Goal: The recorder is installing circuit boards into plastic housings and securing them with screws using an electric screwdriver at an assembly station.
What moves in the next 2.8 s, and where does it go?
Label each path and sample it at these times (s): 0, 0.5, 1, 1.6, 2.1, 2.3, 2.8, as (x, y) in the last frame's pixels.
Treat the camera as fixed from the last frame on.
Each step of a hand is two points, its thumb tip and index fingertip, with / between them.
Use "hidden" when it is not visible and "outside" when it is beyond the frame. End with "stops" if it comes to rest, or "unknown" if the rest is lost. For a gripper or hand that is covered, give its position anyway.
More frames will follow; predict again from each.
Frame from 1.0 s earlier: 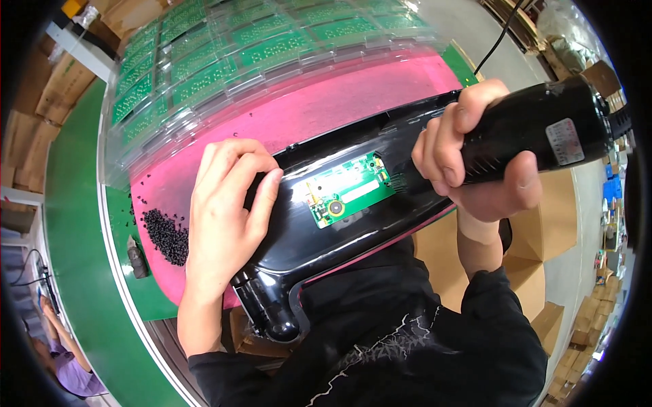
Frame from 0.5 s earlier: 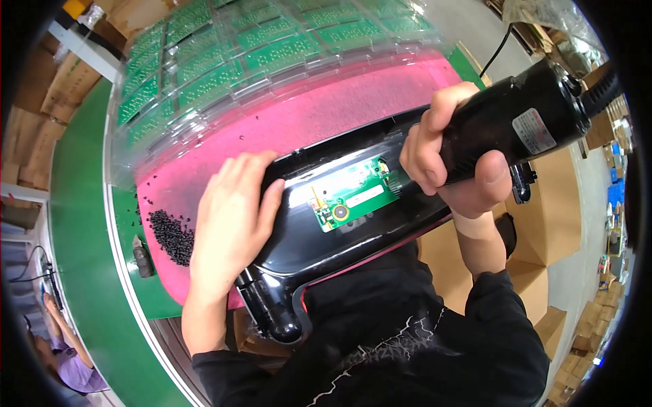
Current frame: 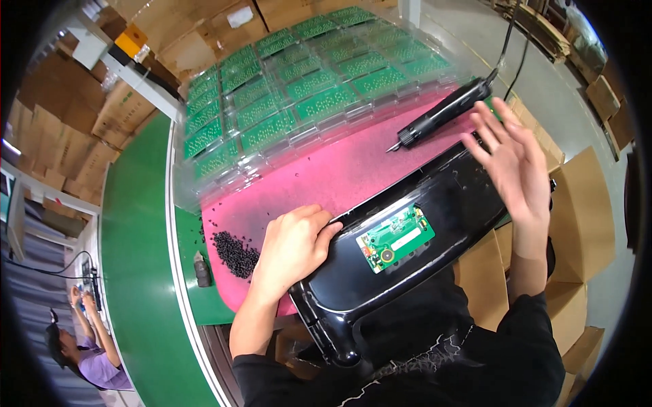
black plastic housing with green circuit board: (395, 242) (123, 204) hidden hidden (140, 326) stops
empty black plastic housing: hidden (534, 273) (527, 279) (523, 282) (558, 223) (572, 173) (389, 223)
left hand: (333, 226)/(324, 227) (159, 287)/(153, 284) (159, 256)/(154, 249) (138, 245)/(134, 230) (292, 169)/(296, 162) (301, 171)/(306, 157) (342, 215)/(337, 186)
right hand: (513, 120)/(494, 105) (557, 198)/(566, 197) (493, 281)/(504, 287) (492, 295)/(495, 302) (525, 277)/(530, 278) (552, 256)/(554, 251) (503, 189)/(506, 176)

